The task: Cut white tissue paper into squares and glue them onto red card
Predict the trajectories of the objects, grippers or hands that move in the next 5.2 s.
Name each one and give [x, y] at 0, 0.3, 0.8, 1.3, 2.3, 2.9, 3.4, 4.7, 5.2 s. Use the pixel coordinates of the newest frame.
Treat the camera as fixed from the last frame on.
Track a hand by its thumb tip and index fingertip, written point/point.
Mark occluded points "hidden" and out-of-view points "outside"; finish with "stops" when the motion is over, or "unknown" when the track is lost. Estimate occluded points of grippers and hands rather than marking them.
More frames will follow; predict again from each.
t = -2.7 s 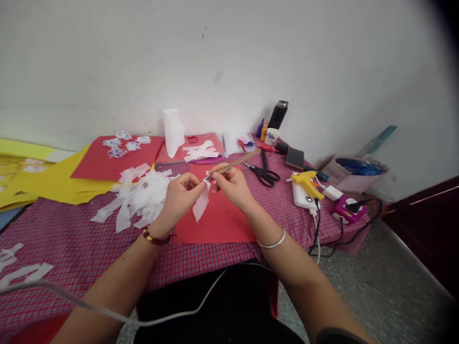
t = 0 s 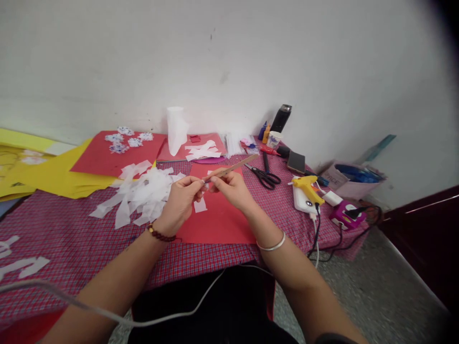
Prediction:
long thin wooden-coloured craft tool: [231, 168] [235, 166] [235, 166] [235, 166] [235, 166] [234, 167] [233, 168] [247, 160] [262, 162]
white tissue strip: [202, 199] [201, 199] [204, 197] [203, 197] [205, 197] [205, 197] [206, 197] [211, 183] [225, 169]
right hand: [209, 178]/[208, 181] [213, 174]/[210, 177] [213, 174]/[211, 175] [212, 175]/[211, 176] [212, 176]/[212, 176] [212, 178]/[209, 179] [212, 179]/[207, 181] [224, 164]/[225, 166] [248, 155]/[250, 154]

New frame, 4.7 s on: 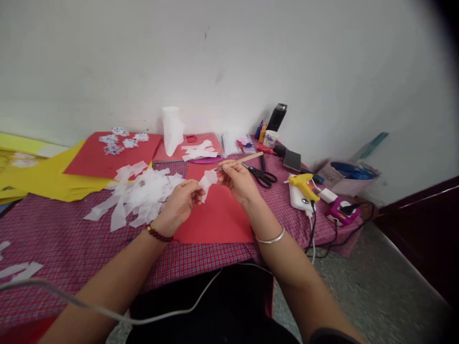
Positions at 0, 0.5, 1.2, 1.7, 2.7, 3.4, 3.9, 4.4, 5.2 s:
long thin wooden-coloured craft tool: [242, 160] [258, 161] [278, 153] [280, 155] [254, 154] [264, 154] [268, 152] [247, 157] [231, 165]
white tissue strip: [207, 183] [221, 169] [216, 165] [159, 165] [100, 161] hidden hidden hidden hidden
white tissue strip: hidden hidden hidden hidden hidden hidden [210, 131] [174, 166] [192, 217]
left hand: [203, 188]/[200, 191] [199, 188]/[196, 189] [161, 171]/[161, 169] [154, 164]/[153, 166] [104, 151]/[92, 157] [195, 159]/[196, 150] [204, 125]/[204, 130] [185, 157]/[183, 157] [201, 192]/[202, 196]
right hand: [220, 163]/[221, 166] [244, 154]/[246, 153] [267, 151]/[270, 150] [263, 147]/[264, 149] [229, 159]/[230, 160] [242, 155]/[240, 153] [247, 153]/[243, 152] [226, 160]/[225, 162] [205, 176]/[205, 177]

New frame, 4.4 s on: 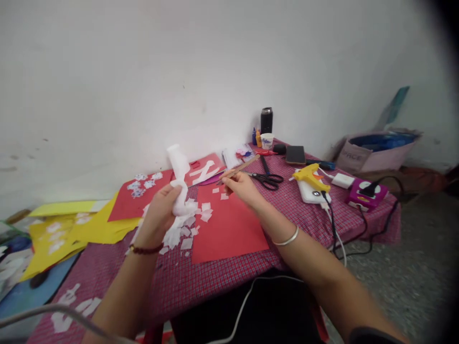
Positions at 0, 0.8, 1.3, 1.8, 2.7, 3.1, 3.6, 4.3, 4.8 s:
long thin wooden-coloured craft tool: [238, 169] [221, 182] [221, 183] [219, 183] [219, 184] [221, 182] [224, 180] [219, 192] [219, 186]
white tissue strip: [179, 195] [202, 234] [198, 228] [197, 229] [195, 229] [198, 224] stops
left hand: [185, 186]/[185, 186] [204, 211]/[208, 214] [203, 209]/[207, 210] [203, 210]/[208, 211] [203, 209]/[203, 214] [204, 211]/[205, 213] [202, 210]/[199, 214] [206, 211]/[207, 216] [205, 212]/[205, 216]
right hand: [220, 178]/[221, 179] [202, 198]/[204, 198] [201, 199]/[206, 199] [202, 199]/[205, 199] [201, 200]/[205, 201] [204, 197]/[208, 198] [206, 195]/[209, 195] [206, 207]/[203, 211] [204, 202]/[206, 203]

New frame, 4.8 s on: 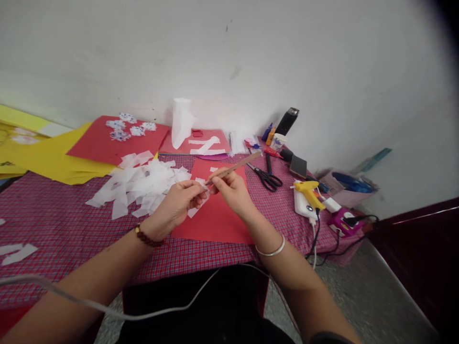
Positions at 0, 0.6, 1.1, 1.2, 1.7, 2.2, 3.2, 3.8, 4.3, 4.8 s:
long thin wooden-coloured craft tool: [234, 167] [233, 168] [235, 167] [233, 169] [233, 167] [236, 167] [239, 166] [269, 160] [286, 163] [269, 154]
white tissue strip: [199, 200] [199, 201] [200, 201] [200, 201] [199, 201] [201, 198] [203, 192] [222, 173] [213, 162] [245, 176]
left hand: [208, 189]/[206, 193] [206, 188]/[205, 193] [205, 187]/[206, 193] [206, 186]/[208, 192] [206, 188]/[204, 193] [205, 188]/[202, 194] [202, 186]/[202, 189] [201, 186]/[196, 186] [162, 166]/[159, 162] [218, 166]/[217, 148]
right hand: [212, 178]/[211, 179] [210, 177]/[211, 179] [213, 175]/[213, 177] [211, 178]/[211, 180] [211, 176]/[212, 178] [217, 169]/[219, 172] [217, 172]/[217, 172] [251, 155]/[251, 156] [269, 154]/[271, 155] [250, 152]/[250, 155]

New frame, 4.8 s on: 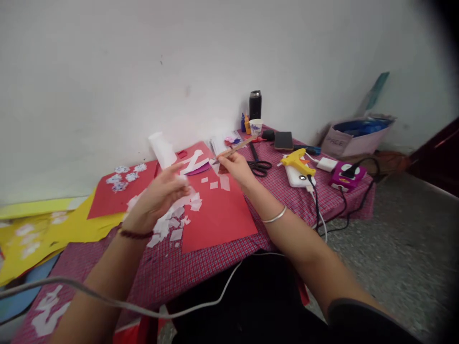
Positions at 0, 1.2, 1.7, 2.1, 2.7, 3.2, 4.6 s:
long thin wooden-coloured craft tool: [234, 150] [231, 152] [237, 151] [238, 151] [230, 153] [243, 165] [232, 175]
white tissue strip: hidden [191, 166] [199, 157] [204, 152] [194, 192] [201, 203] [217, 214]
twisted white tissue strip: hidden hidden hidden [197, 151] [197, 174] [201, 185] [209, 194]
left hand: [188, 183]/[186, 168] [154, 182]/[156, 176] [200, 158]/[194, 155] [201, 135]/[196, 141] [201, 174]/[195, 184] [201, 195]/[200, 200] [202, 194]/[200, 196]
right hand: [217, 157]/[219, 159] [214, 161]/[217, 162] [219, 159]/[219, 161] [223, 159]/[222, 161] [206, 172]/[206, 168] [208, 172]/[208, 170] [201, 182]/[204, 186]

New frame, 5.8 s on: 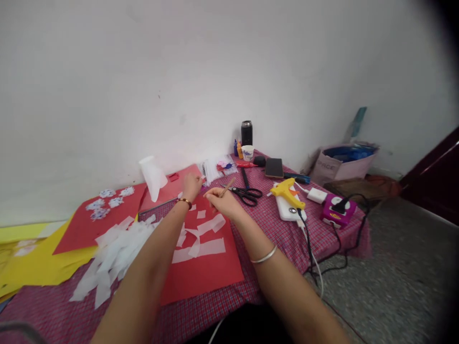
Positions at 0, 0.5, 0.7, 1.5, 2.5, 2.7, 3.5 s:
long thin wooden-coloured craft tool: [227, 186] [216, 201] [210, 207] [212, 214] [208, 211] [209, 216] [234, 192]
white tissue strip: [202, 180] [178, 212] [183, 226] [186, 231] [184, 227] [186, 233] [190, 209]
left hand: [203, 179]/[202, 182] [175, 223]/[183, 217] [174, 232]/[181, 225] [174, 236]/[172, 231] [172, 239]/[170, 240] [179, 242]/[178, 245] [147, 222]/[172, 232]
right hand: [207, 196]/[206, 199] [181, 215]/[181, 224] [175, 227]/[181, 233] [180, 234]/[184, 236] [177, 219]/[188, 236] [170, 234]/[184, 236] [195, 199]/[203, 202]

